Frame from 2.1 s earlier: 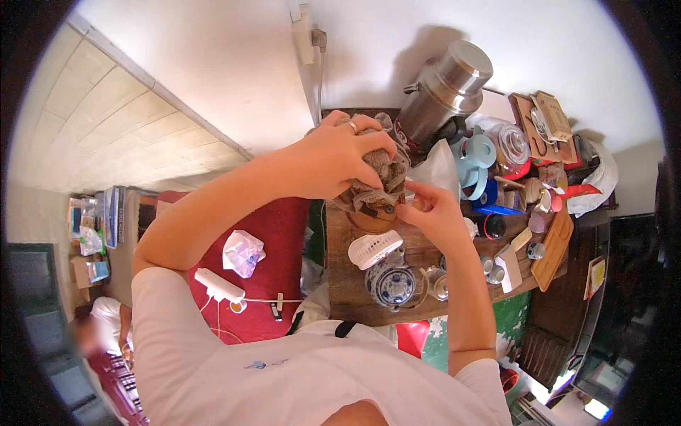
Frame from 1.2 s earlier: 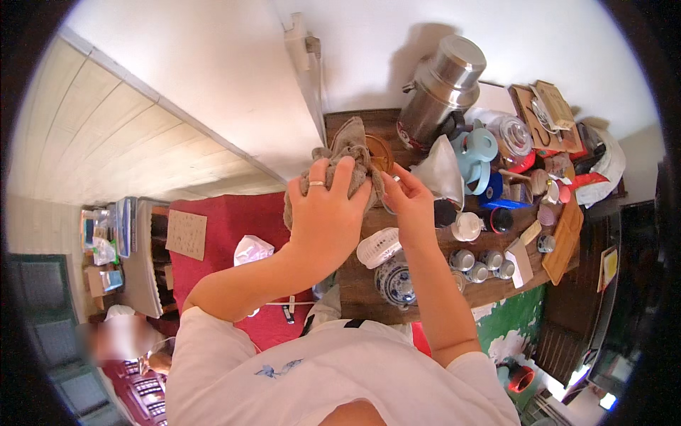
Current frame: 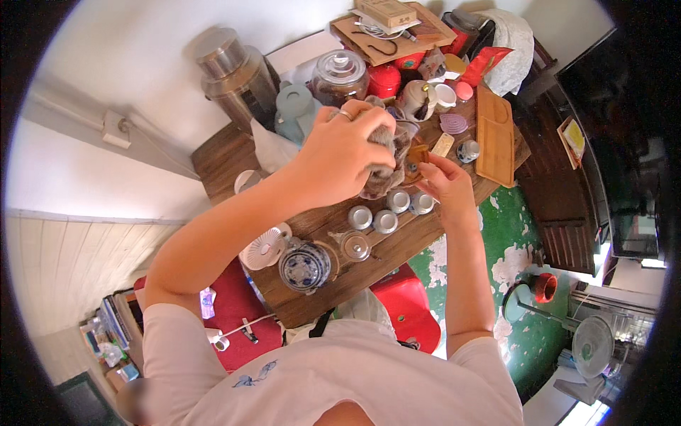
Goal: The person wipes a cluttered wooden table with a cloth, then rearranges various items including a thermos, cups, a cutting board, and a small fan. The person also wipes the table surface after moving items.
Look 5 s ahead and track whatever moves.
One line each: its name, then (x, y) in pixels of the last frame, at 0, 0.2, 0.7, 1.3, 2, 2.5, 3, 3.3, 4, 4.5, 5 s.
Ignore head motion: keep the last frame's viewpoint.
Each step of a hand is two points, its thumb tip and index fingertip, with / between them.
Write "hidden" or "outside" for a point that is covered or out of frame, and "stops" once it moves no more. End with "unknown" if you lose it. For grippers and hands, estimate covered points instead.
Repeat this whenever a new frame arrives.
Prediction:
gray-brown cloth: (383, 149) (344, 128) (230, 130) (184, 41) (201, 79) (197, 94) (167, 166) (117, 172) (154, 163) (213, 111) (266, 123)
amber translucent bottle: (414, 163) (431, 151) (414, 157) (416, 157) (367, 144) stops
large steel thermos: (238, 81) (238, 81) (238, 81) (238, 81) (238, 82) (212, 146) (206, 161) (215, 158) (192, 197) (188, 155) (183, 208)
left hand: (356, 160)/(380, 159) (327, 121)/(340, 99) (211, 126)/(213, 111) (176, 43)/(177, 29) (186, 74)/(192, 70) (187, 104)/(195, 97) (164, 176)/(159, 156) (112, 183)/(103, 163) (188, 182)/(160, 146) (197, 179)/(162, 147) (179, 212)/(156, 201)
right hand: (423, 163)/(424, 155) (445, 161)/(445, 158) (426, 163)/(426, 162) (424, 163)/(425, 161) (273, 111)/(279, 69) (238, 122)/(226, 111) (223, 132)/(219, 122) (224, 127)/(211, 111) (152, 162)/(138, 156) (203, 112)/(195, 101) (262, 119)/(266, 103)

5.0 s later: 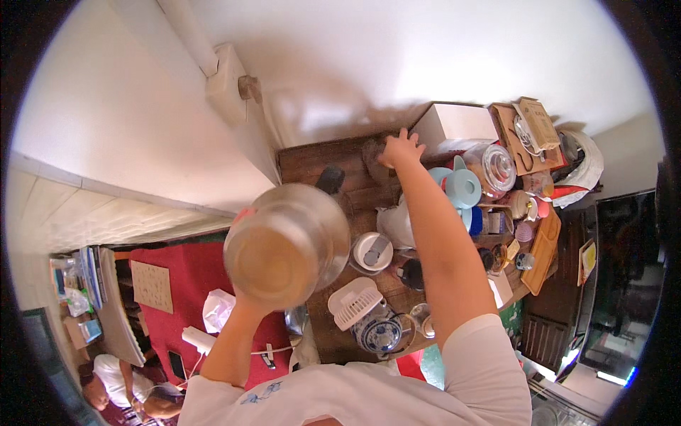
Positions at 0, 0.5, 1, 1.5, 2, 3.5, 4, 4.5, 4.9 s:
gray-brown cloth: (379, 158) (333, 173) (367, 183) (365, 218) hidden (364, 208) (362, 215) (334, 217) (321, 201)
large steel thermos: (289, 243) (282, 265) (275, 263) (274, 237) (274, 233) (417, 123) (408, 127) (416, 134) (416, 135)
left hand: (291, 253)/(249, 214) (223, 246)/(235, 224) (247, 268)/(241, 246) (299, 287)/(263, 252) (283, 279)/(257, 252) (424, 146)/(386, 97) (356, 223)/(372, 204) (321, 246)/(328, 219) (323, 230)/(311, 200)
right hand: (385, 157)/(393, 140) (339, 183)/(336, 164) (374, 185)/(377, 176) (366, 212)/(367, 199) (279, 173)/(288, 173) (458, 109)/(445, 113) (455, 136)/(450, 123) (464, 150)/(460, 129) (456, 159)/(459, 132)

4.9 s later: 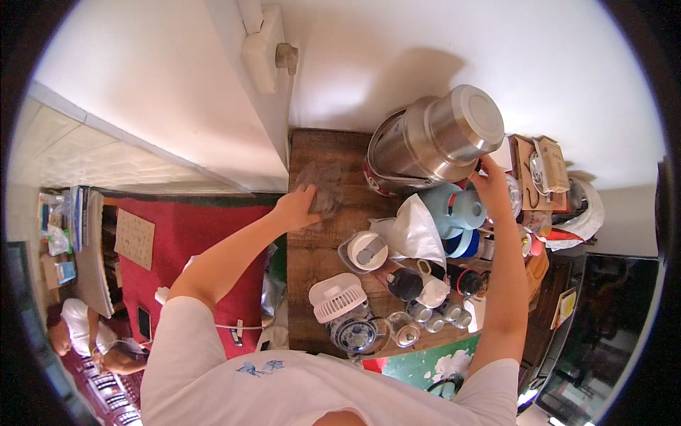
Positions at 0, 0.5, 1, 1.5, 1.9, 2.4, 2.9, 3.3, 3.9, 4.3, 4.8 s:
gray-brown cloth: (321, 189) (357, 153) (370, 138) (368, 202) (314, 186) (303, 215) (299, 245) (304, 238) (304, 329) (310, 336) (310, 336)
large steel thermos: (430, 143) (439, 142) (449, 133) (441, 137) (450, 138) stops
clear bottle with white and gray lid: (365, 251) (365, 251) (365, 251) (365, 251) (365, 251) (359, 254) (367, 203) (358, 203) (370, 200) stops
left hand: (316, 218)/(310, 185) (371, 170)/(362, 143) (378, 152)/(365, 126) (337, 228)/(356, 223) (319, 209)/(324, 191) (307, 240)/(314, 223) (302, 275)/(313, 258) (312, 262)/(322, 244) (305, 340)/(313, 329) (322, 343)/(324, 327) (396, 292)/(404, 260)
right hand: (465, 175)/(472, 149) (450, 186)/(480, 144) (431, 163)/(494, 145) (433, 158)/(494, 144) (445, 177)/(501, 158) (362, 271)/(356, 233) (377, 213)/(360, 182) (366, 232)/(346, 202) (328, 312)/(317, 299) (455, 291)/(477, 276) (465, 285)/(486, 267)

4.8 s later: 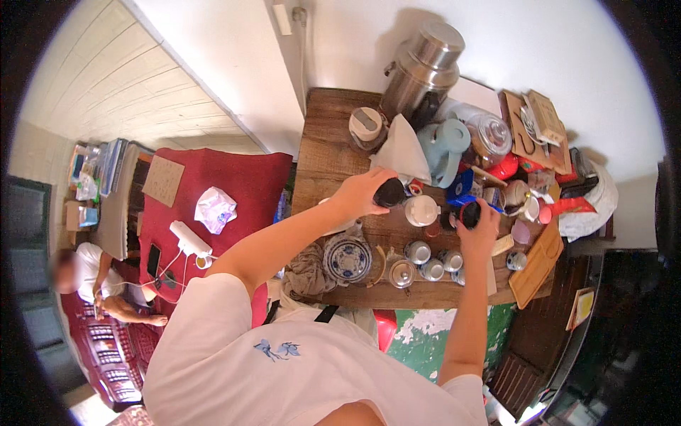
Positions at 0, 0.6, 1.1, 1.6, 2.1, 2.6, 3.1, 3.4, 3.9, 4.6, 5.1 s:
amber translucent bottle: (486, 225) (486, 225) (486, 225) (486, 225) (486, 225) (479, 229) (490, 221) (506, 168) (374, 70) (371, 88) (375, 92)
pink tumbler with black lid: (387, 193) (316, 82) (337, 66) (330, 73) (324, 80) (318, 87) (313, 68) stops
black bottle with red ring: (466, 216) (374, 82) (355, 92) (339, 85) (332, 65) (340, 72) stops
white lidded cup with strap: (421, 210) (421, 210) (421, 210) (421, 210) (421, 210) (421, 210) (420, 209) (420, 207) (308, 108) (326, 97) (328, 95)
left hand: (386, 211)/(393, 175) (323, 99)/(316, 63) (327, 71)/(332, 58) (319, 67)/(320, 60) (318, 74)/(323, 59) (315, 68)/(330, 49) (416, 235)/(435, 200) (414, 226)/(429, 197) (314, 122)/(312, 93) (327, 111)/(329, 85) (330, 109)/(332, 83)
right hand: (461, 220)/(481, 199) (379, 91)/(384, 56) (348, 99)/(353, 74) (337, 90)/(340, 67) (334, 80)/(350, 51) (482, 248)/(486, 245) (503, 246)/(503, 245) (529, 202)/(523, 201) (392, 88)/(399, 95) (379, 103)/(383, 111) (376, 115)/(379, 122)

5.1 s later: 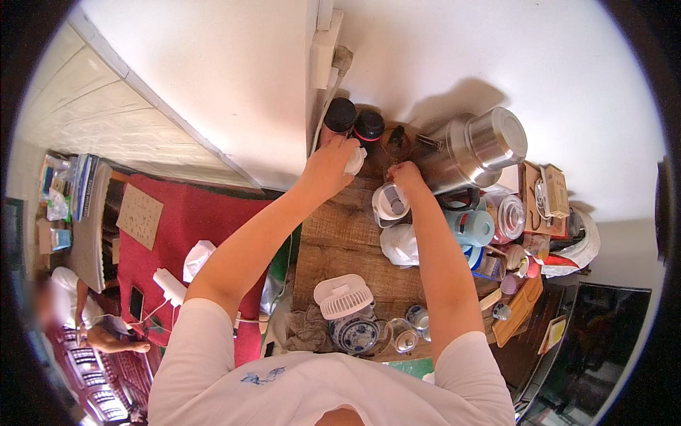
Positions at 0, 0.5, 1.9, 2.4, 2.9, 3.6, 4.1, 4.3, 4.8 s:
clear bottle with white and gray lid: (390, 203) (390, 203) (380, 181) (378, 173) stops
white lidded cup with strap: (353, 160) (368, 156) (360, 151) (352, 149) stops
small white fan: (344, 296) (344, 296) (344, 296) (344, 296) (344, 296) (343, 295) (329, 285) stops
white tissue pack: (400, 244) (400, 244) (400, 244) (400, 244) (400, 244) (400, 244) (400, 244) (400, 244) (420, 232)
left hand: (353, 176)/(360, 145) (360, 171)/(376, 136) (370, 166)/(362, 132) (348, 169)/(359, 145) (336, 160)/(357, 147) (326, 313)/(327, 267) (311, 296)/(331, 278) (318, 303)/(341, 268) (415, 260)/(404, 212)
right hand: (391, 170)/(392, 178) (394, 173)/(401, 169) (378, 194)/(390, 161) (378, 188)/(386, 156) (372, 184)/(385, 153) (372, 299)/(374, 267) (374, 296)/(389, 277) (441, 287)/(460, 279) (428, 279)/(445, 270)

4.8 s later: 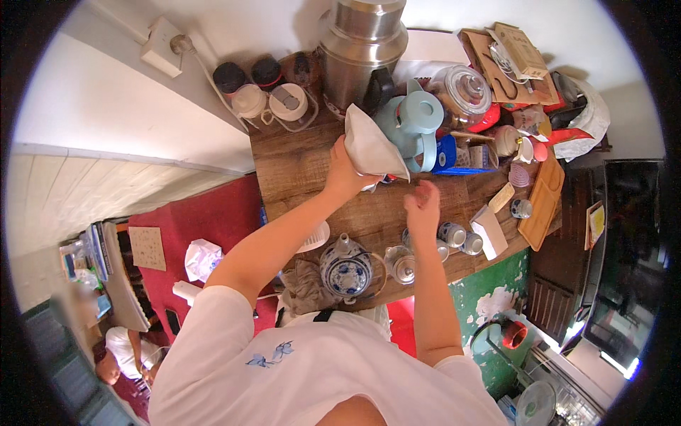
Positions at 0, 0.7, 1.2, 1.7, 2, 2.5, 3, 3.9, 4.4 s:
white tissue pack: (371, 147) (270, 162) (267, 141) (263, 136) stops
small red-capped bottle: (387, 178) (362, 175) (315, 149) (297, 183) (297, 183) (297, 183) (304, 182) (300, 179) (298, 184)
open blue cardboard box: (465, 154) (465, 154) (465, 154) (465, 154) (466, 157) (501, 174) (356, 177) (340, 134) (338, 137)
left hand: (380, 178)/(348, 134) (275, 188)/(262, 152) (279, 162)/(252, 142) (276, 150)/(244, 137) (274, 158)/(236, 147) (278, 184)/(252, 163) (304, 193)/(310, 174) (300, 189)/(304, 168) (296, 254)/(290, 227)
right hand: (407, 194)/(426, 178) (360, 178)/(373, 172) (308, 154)/(320, 142) (305, 195)/(311, 176) (488, 171)/(511, 172) (523, 195)/(516, 190) (376, 192)/(380, 186) (353, 131)/(354, 134) (371, 282)/(375, 260)

